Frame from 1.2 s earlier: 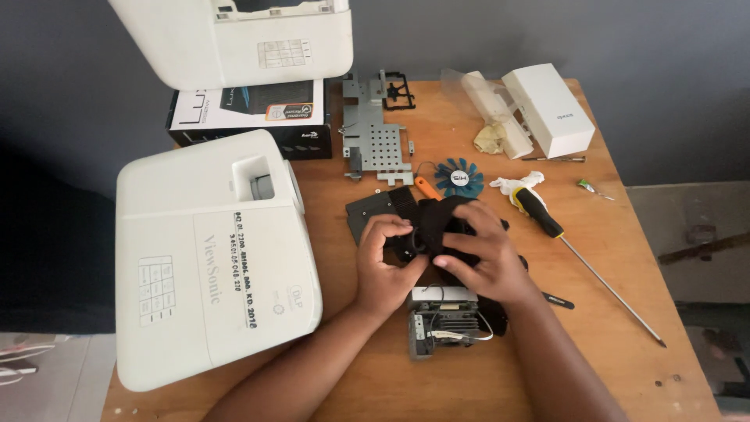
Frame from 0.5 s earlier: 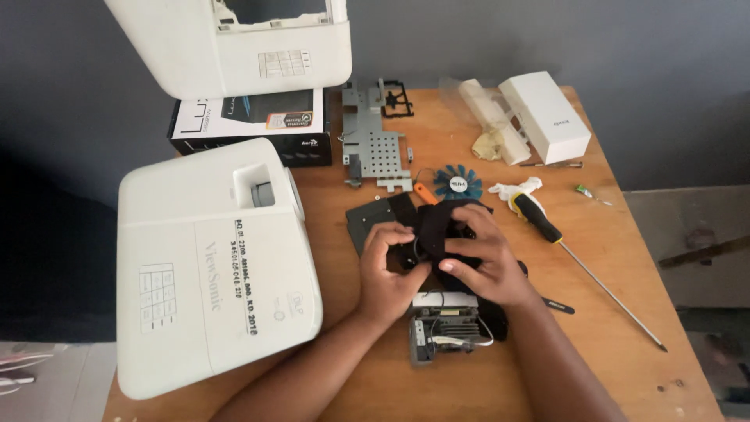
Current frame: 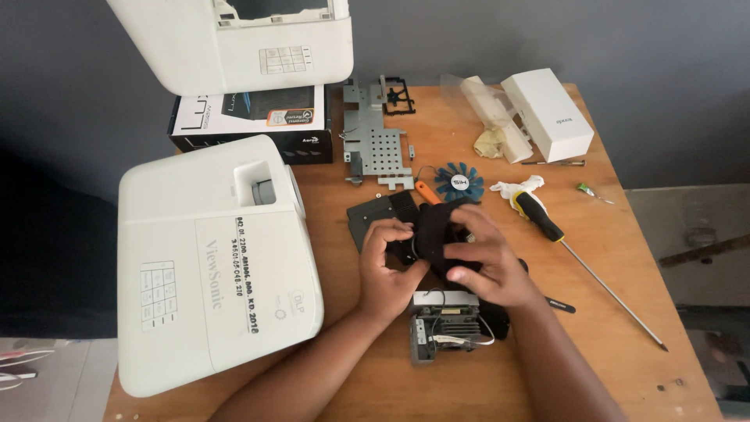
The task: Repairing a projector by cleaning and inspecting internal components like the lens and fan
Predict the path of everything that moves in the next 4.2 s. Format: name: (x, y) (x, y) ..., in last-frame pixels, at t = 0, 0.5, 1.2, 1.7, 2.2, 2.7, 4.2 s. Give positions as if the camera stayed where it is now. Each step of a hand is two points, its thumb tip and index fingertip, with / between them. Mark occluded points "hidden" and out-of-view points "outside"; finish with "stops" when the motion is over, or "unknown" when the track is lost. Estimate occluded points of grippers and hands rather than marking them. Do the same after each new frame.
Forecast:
black cleaning cloth: (443, 231) (443, 229) (462, 238) (451, 220) stops
left hand: (422, 256)/(409, 238) (422, 255)/(408, 239) (440, 249)/(411, 231) (430, 254)/(412, 238) stops
right hand: (446, 274)/(437, 250) (436, 273)/(437, 248) (476, 220)/(479, 220) (446, 250)/(444, 248) (445, 248)/(434, 245) (448, 249)/(436, 249) (449, 247)/(442, 248)

